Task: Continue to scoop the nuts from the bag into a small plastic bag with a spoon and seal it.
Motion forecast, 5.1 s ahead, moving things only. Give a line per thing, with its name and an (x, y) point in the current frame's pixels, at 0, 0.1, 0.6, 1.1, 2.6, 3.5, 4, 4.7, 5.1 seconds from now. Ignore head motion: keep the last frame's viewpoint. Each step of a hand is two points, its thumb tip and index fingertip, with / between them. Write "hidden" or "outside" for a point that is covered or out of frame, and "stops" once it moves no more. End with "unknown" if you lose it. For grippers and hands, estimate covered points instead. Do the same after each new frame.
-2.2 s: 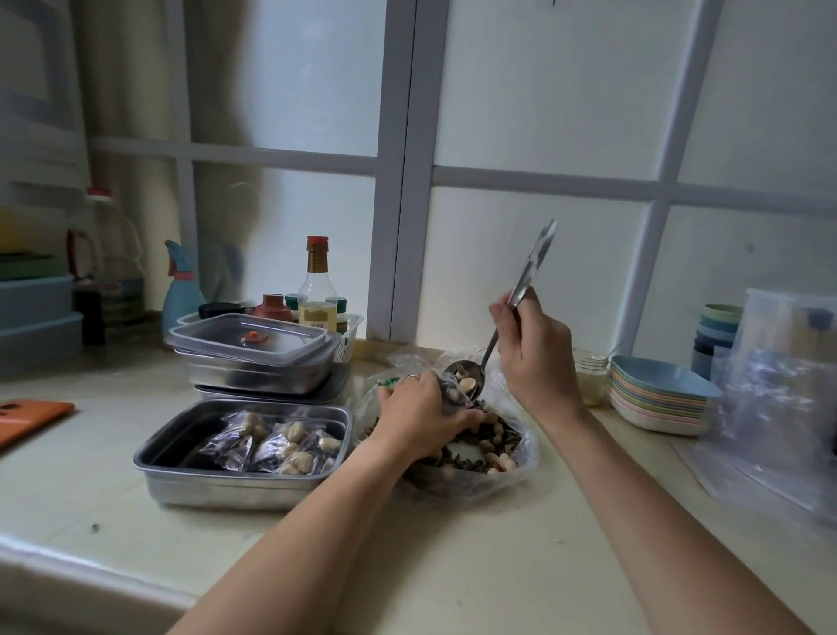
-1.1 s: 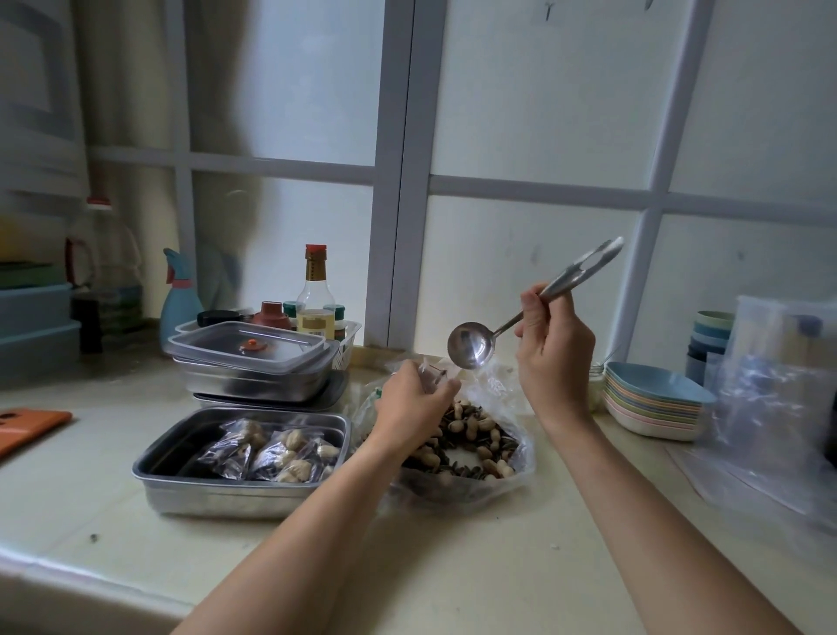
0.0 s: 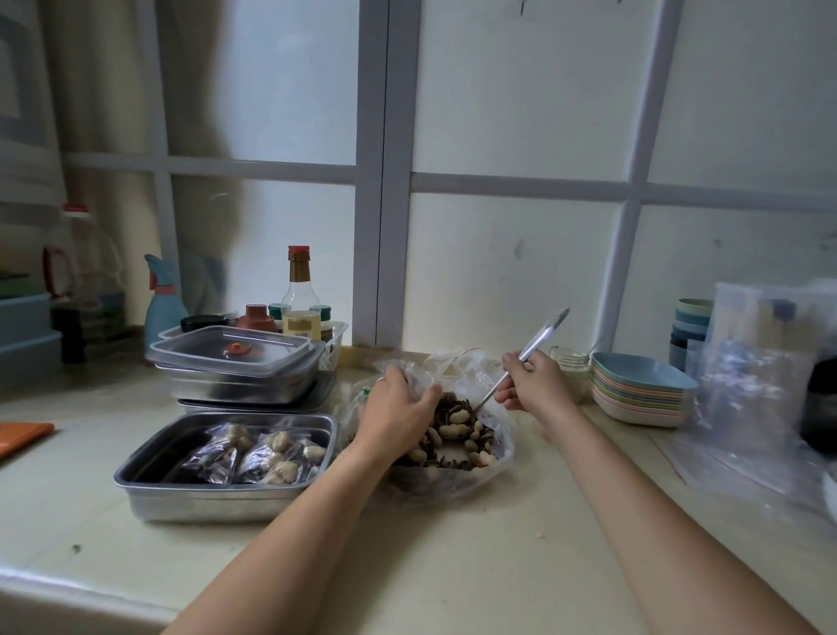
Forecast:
metal ladle spoon: (505, 377) (506, 380) (529, 357) (523, 354) (472, 288) (508, 311) (497, 385) (499, 385) (513, 365)
small clear zip bag: (417, 385) (419, 385) (429, 397) (439, 407) (425, 382) (402, 371) (402, 371) (407, 375) (420, 381)
left hand: (437, 383)/(413, 385) (438, 384)/(413, 384) (439, 406)/(421, 386) (466, 414)/(437, 404) (459, 368)/(425, 376) (425, 353)/(406, 360) (424, 353)/(397, 361) (434, 359)/(404, 371) (447, 370)/(416, 373)
right hand: (509, 357)/(507, 364) (513, 360)/(508, 370) (539, 337)/(532, 353) (529, 332)/(523, 350) (474, 271)/(481, 281) (515, 285)/(513, 309) (495, 356)/(495, 373) (509, 354)/(505, 371) (522, 340)/(514, 362)

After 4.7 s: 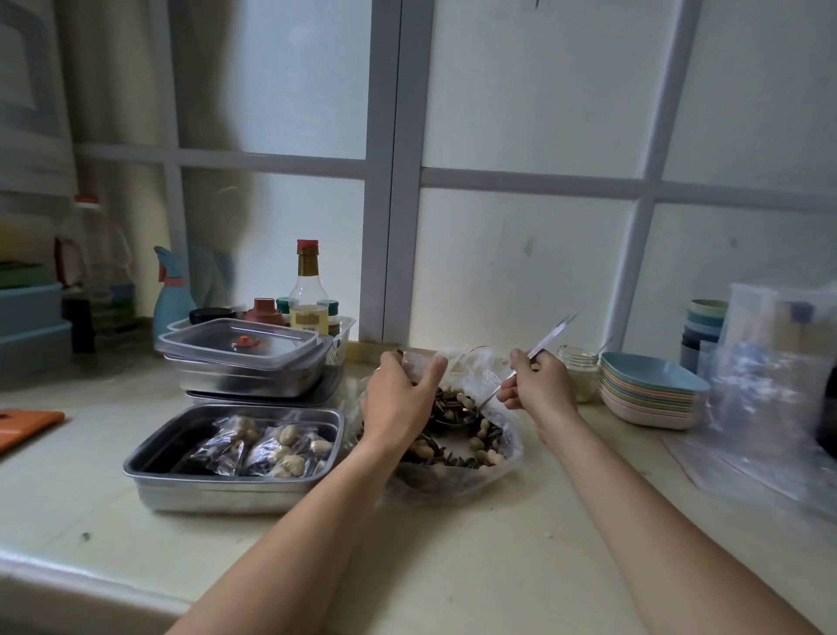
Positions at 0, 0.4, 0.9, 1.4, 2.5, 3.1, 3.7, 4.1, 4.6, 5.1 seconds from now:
metal ladle spoon: (507, 382) (523, 363) (541, 349) (491, 308) (499, 401) (485, 420) stops
small clear zip bag: (415, 371) (428, 377) (447, 393) (440, 387) (438, 391) (433, 382) (433, 391) (440, 388) (443, 388) (443, 400)
left hand: (442, 356)/(412, 367) (455, 367)/(423, 369) (481, 400)/(446, 396) (474, 387)/(450, 397) (470, 391)/(438, 380) (448, 369)/(426, 370) (450, 389)/(425, 368) (460, 390)/(436, 377) (463, 381)/(434, 388) (456, 367)/(451, 374)
right hand: (517, 352)/(513, 369) (531, 338)/(522, 360) (559, 319)/(543, 342) (486, 293)/(486, 306) (495, 377)/(500, 410) (478, 367)/(465, 367) (442, 385)/(433, 386) (476, 372)/(448, 376) (480, 376)/(459, 381) (463, 360)/(463, 377)

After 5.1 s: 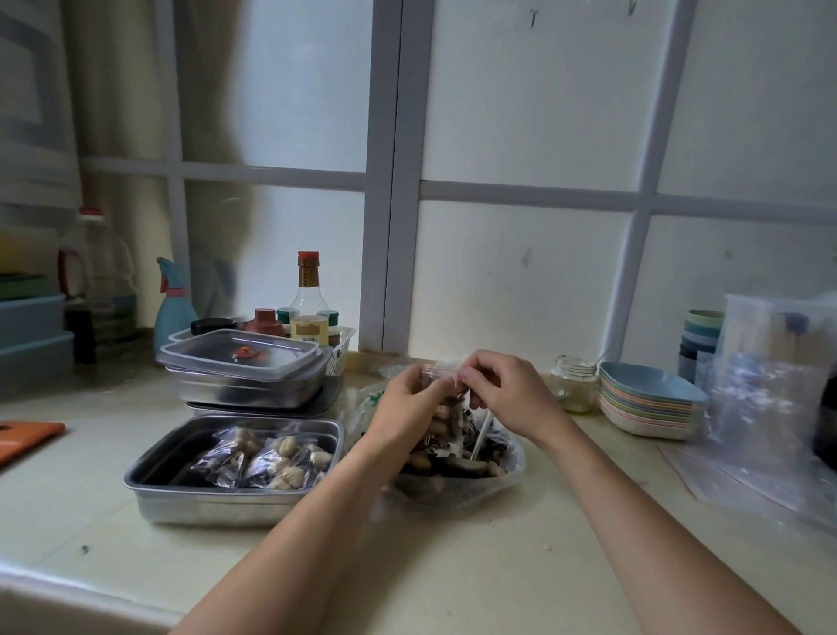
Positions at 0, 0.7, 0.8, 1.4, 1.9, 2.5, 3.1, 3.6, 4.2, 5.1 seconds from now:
right hand: (462, 371)/(462, 388) (454, 372)/(453, 380) (453, 371)/(452, 380) (448, 372)/(444, 379) (449, 372)/(445, 382) (445, 374)/(445, 384) (443, 375)/(440, 388) (451, 371)/(451, 382) (442, 375)/(447, 385) (451, 374)/(454, 384)

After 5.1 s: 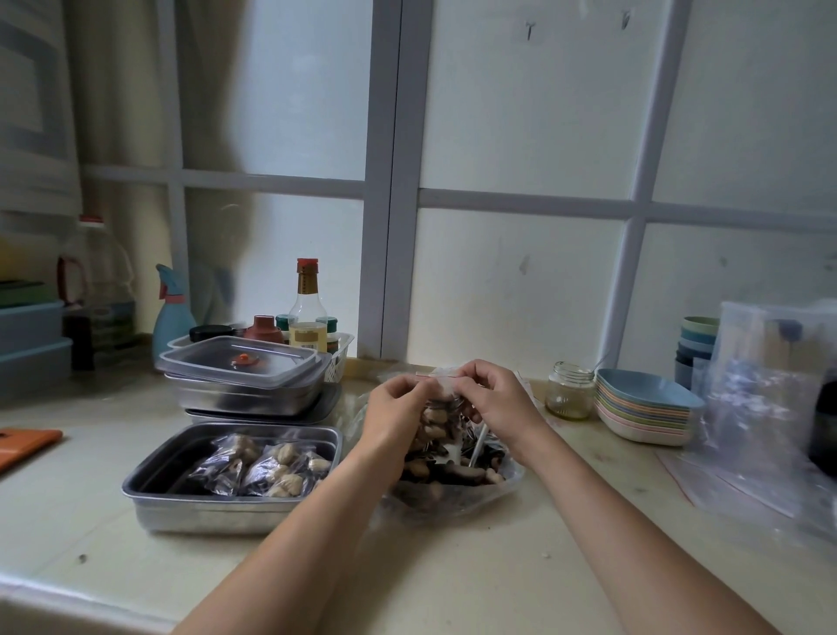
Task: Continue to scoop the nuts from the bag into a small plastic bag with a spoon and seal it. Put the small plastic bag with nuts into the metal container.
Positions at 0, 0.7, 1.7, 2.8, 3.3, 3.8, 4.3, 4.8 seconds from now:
small clear zip bag: (438, 415) (439, 418) (436, 414) (440, 404) (431, 404) (261, 451) (199, 461) (196, 469)
left hand: (441, 390)/(442, 393) (444, 389)/(443, 397) (417, 376)/(425, 391) (432, 383)/(428, 377) (425, 393)/(426, 387) (200, 435)/(233, 443) (157, 443)/(198, 438) (245, 404)/(269, 414)
right hand: (449, 381)/(452, 391) (445, 384)/(447, 394) (446, 383)/(452, 398) (434, 434)/(423, 386) (430, 408)/(423, 388) (275, 440)/(266, 410) (247, 468)/(208, 485) (403, 400)/(377, 415)

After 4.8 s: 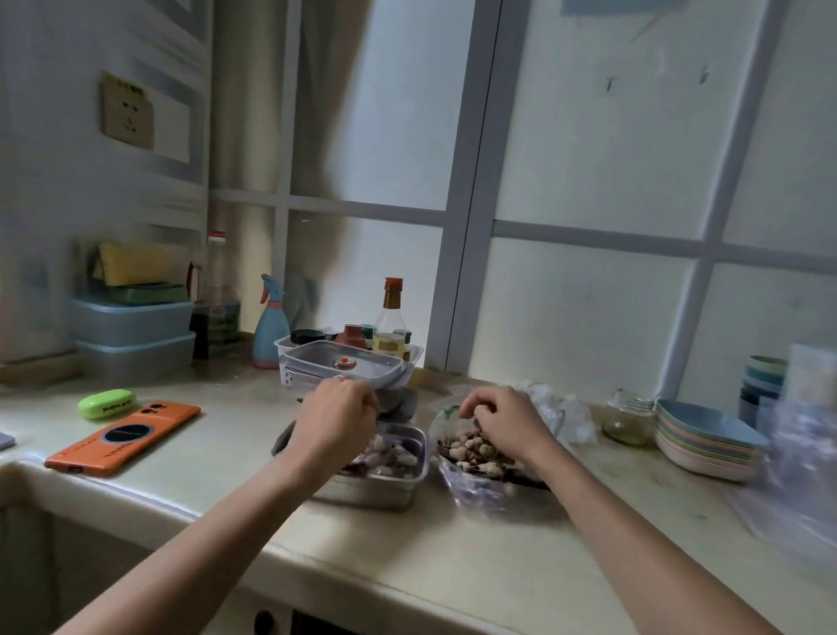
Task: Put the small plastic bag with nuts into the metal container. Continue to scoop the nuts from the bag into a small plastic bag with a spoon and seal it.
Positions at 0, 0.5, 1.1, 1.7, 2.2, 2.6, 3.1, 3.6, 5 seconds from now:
small clear zip bag: hidden hidden (516, 394) (514, 403) (523, 401) (523, 415) (521, 414) (522, 415) (528, 422)
left hand: (361, 398)/(378, 408) (492, 422)/(498, 426) (490, 425)/(496, 423) (495, 379)/(500, 405) (499, 401)/(502, 376) (536, 424)/(501, 372) (536, 419)/(512, 389) (498, 418)/(513, 395) (503, 427)/(520, 403)
right hand: (484, 408)/(462, 418) (552, 416)/(538, 425) (530, 395)/(512, 393) (533, 394)/(523, 404) (537, 398)/(538, 383) (544, 408)/(526, 411) (548, 422)/(524, 423) (537, 434)/(527, 424) (537, 411)/(538, 409)

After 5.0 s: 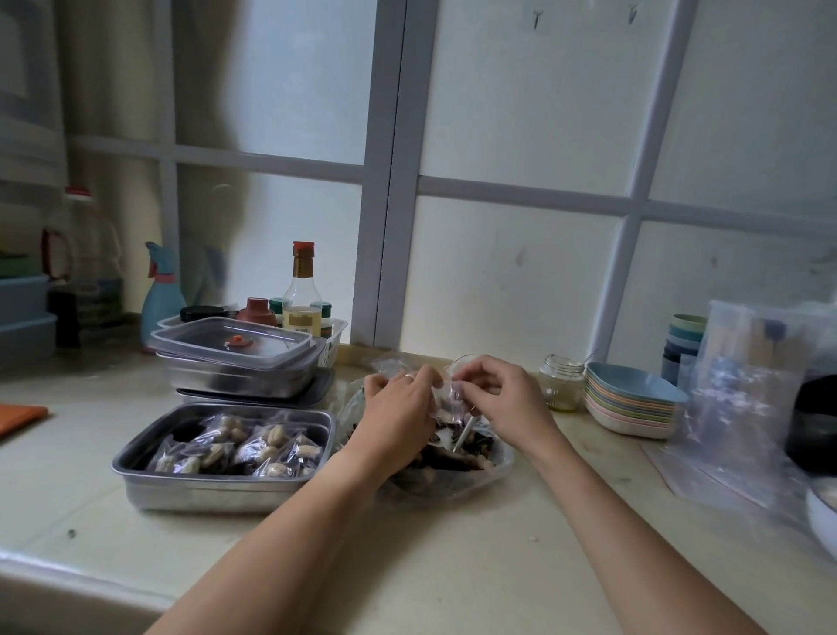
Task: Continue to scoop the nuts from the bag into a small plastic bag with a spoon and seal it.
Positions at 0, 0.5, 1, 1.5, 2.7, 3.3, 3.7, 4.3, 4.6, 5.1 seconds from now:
metal ladle spoon: (467, 429) (467, 429) (467, 429) (467, 429) (467, 429) (467, 429) (477, 427) (499, 391) (497, 393) (504, 390)
small clear zip bag: (447, 398) (445, 399) (443, 399) (427, 390) (433, 398) (421, 399) (414, 396) (394, 396) (396, 390) (419, 379)
left hand: (421, 406)/(440, 378) (417, 401)/(435, 374) (427, 401)/(435, 371) (409, 389)/(413, 362) (455, 391)/(436, 378) (425, 393)/(417, 382) (414, 395)/(405, 382) (388, 410)/(385, 401) (383, 392)/(394, 399) (417, 374)/(423, 371)
right hand: (457, 386)/(457, 383) (462, 390)/(456, 386) (452, 384)/(442, 393) (437, 401)/(441, 398) (457, 401)/(436, 394) (474, 402)/(457, 399) (477, 411)/(482, 411) (495, 374)/(488, 386) (493, 368)/(492, 389) (494, 370)/(499, 389)

